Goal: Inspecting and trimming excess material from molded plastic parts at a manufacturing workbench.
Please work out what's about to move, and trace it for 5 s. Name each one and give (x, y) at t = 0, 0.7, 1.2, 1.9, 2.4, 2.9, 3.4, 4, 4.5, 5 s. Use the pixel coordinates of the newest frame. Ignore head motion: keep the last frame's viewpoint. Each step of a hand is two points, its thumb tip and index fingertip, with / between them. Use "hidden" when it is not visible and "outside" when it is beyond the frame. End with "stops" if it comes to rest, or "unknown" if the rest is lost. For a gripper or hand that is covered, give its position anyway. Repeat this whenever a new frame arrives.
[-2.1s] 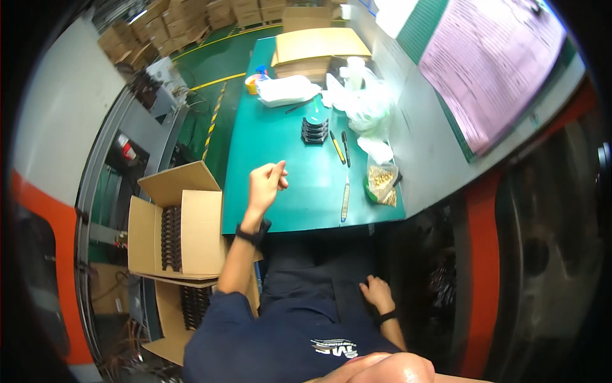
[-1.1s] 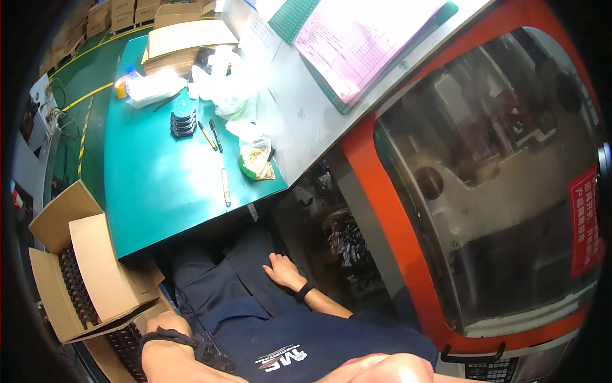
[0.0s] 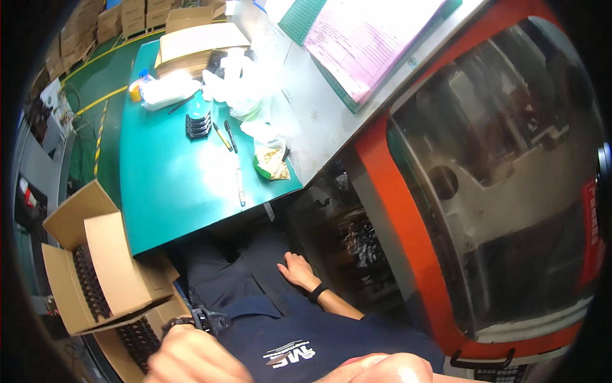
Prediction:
left hand: outside outside outside outside outside outside outside outside (143, 374)/(149, 363) (121, 358)/(126, 352)

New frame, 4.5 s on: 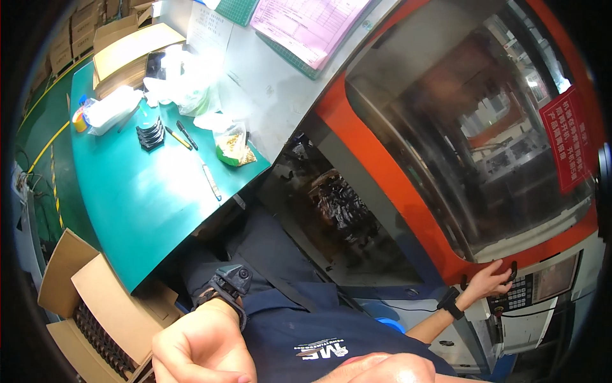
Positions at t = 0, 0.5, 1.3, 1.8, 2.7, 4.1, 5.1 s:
orange sliding machine door: (464, 129) (460, 121) (456, 78) (400, 37) outside stops
pair of curved black plastic parts: hidden hidden hidden hidden hidden (476, 125) (460, 133)
left hand: outside outside (414, 170)/(409, 157) (359, 118)/(350, 121) (350, 123)/(348, 117) (421, 156)/(418, 155) (453, 140)/(446, 132)
right hand: (500, 261)/(513, 269) (497, 259)/(496, 261) (417, 276)/(416, 273) (393, 232)/(389, 229) (477, 115)/(472, 115) (471, 130)/(475, 129) (451, 144)/(452, 145)

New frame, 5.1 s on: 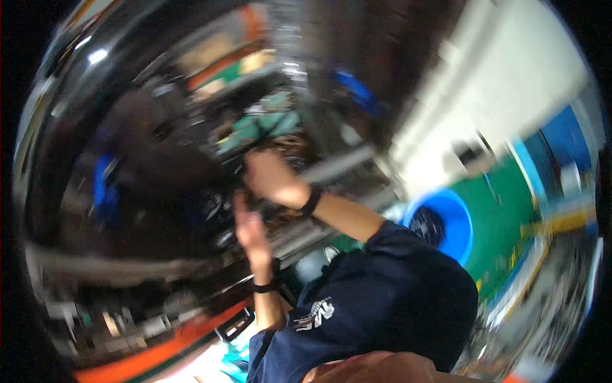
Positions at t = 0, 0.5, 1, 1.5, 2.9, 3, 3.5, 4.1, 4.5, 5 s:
curved black plastic part: hidden hidden (185, 71) hidden (273, 358) (273, 358) (273, 358) (273, 358) hidden hidden
curved black plastic part: hidden hidden (181, 63) hidden (271, 348) (271, 348) (271, 348) (271, 348) hidden hidden
pair of curved black plastic parts: (240, 172) (263, 234) (257, 287) (266, 308) (289, 382) (289, 382) (289, 382) hidden hidden hidden
left hand: (253, 211)/(240, 195) (256, 226)/(266, 221) (266, 279)/(268, 276) (279, 301)/(274, 306) (252, 315)/(253, 314) (252, 316)/(253, 315) (247, 328)/(246, 325) (302, 301)/(302, 287) (280, 65)/(280, 66) (268, 13)/(270, 14)
right hand: (253, 175)/(255, 169) (267, 234)/(268, 219) (196, 81)/(200, 66) (204, 59)/(203, 51) (302, 308)/(300, 302) (304, 304)/(303, 298) (297, 306)/(295, 304) (296, 270)/(290, 287) (360, 224)/(349, 234) (370, 208)/(360, 217)

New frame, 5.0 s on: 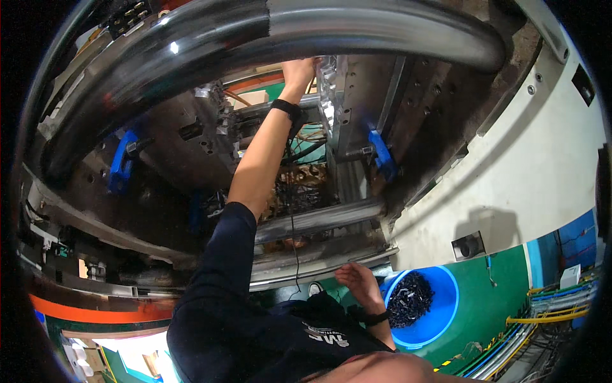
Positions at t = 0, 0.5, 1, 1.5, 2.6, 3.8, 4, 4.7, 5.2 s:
handful of small brass inserts: hidden hidden hidden (372, 227) hidden hidden (353, 226) (353, 232) hidden
left hand: (313, 50)/(316, 51) (316, 51)/(316, 51) (317, 51)/(320, 57) (346, 170)/(350, 163) (320, 71)/(321, 67) (329, 73)/(325, 66) (340, 163)/(341, 156) (325, 119)/(325, 121) (318, 74)/(316, 75)
right hand: (356, 263)/(343, 268) (354, 261)/(343, 265) (352, 259)/(341, 264) (391, 214)/(370, 209) (343, 241)/(332, 239) (337, 243)/(324, 242) (369, 211)/(351, 204) (366, 214)/(350, 210) (370, 253)/(359, 250)

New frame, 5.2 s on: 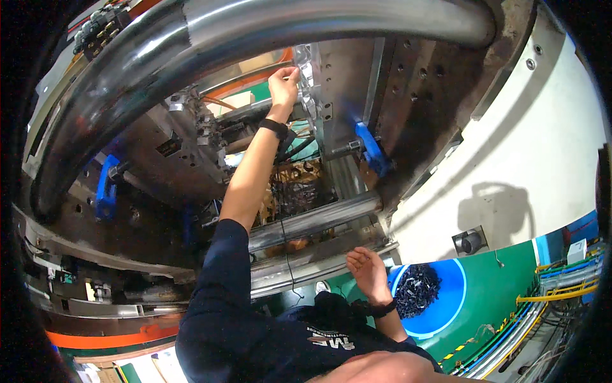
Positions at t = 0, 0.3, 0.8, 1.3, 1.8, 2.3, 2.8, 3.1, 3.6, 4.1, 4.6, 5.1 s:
orange sliding machine door: (110, 336) (110, 336) (110, 336) (110, 336) (110, 336) (110, 336) (110, 336) (110, 336) (110, 336) (110, 336) (147, 333) (207, 319)
left hand: (297, 70)/(296, 71) (297, 70)/(296, 70) (300, 68)/(303, 72) (304, 81)/(301, 76) (346, 233)/(350, 227) (320, 134)/(322, 132) (306, 78)/(306, 77) (305, 79)/(304, 79) (313, 88)/(312, 80) (292, 230)/(290, 226) (218, 333)/(205, 331) (276, 317)/(260, 316)
right hand: (369, 250)/(358, 248) (372, 248)/(361, 246) (375, 249)/(364, 249) (365, 237)/(352, 237) (373, 206)/(348, 200) (361, 213)/(343, 214) (362, 229)/(348, 232) (357, 227)/(342, 231) (349, 229)/(337, 233) (321, 251)/(315, 257) (271, 325)/(271, 331) (299, 327)/(295, 326)

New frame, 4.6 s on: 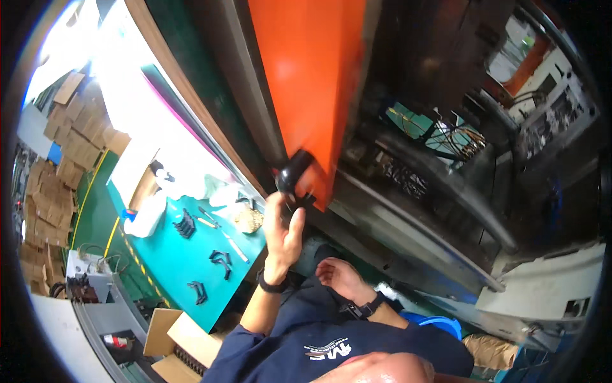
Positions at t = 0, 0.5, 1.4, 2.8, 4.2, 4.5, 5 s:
orange sliding machine door: (301, 77) (366, 168) (467, 229) (384, 206) stops
silver trimming knife: (236, 249) (236, 249) (236, 249) (234, 238) hidden (270, 309) (268, 318)
curved black plastic part: (223, 266) (223, 266) (223, 266) (225, 265) (255, 323) (247, 326) (248, 328)
left hand: (302, 211)/(290, 192) (391, 256)/(379, 239) (475, 321)/(488, 313) (233, 272)/(229, 271) (260, 329)/(244, 324) (252, 330)/(238, 321) (255, 328)/(240, 317)
right hand: (330, 257)/(322, 263) (337, 283)/(333, 278) (370, 276)/(368, 274) (240, 243)/(237, 233) (267, 291)/(262, 294) (267, 320)/(255, 305) (265, 331)/(253, 315)

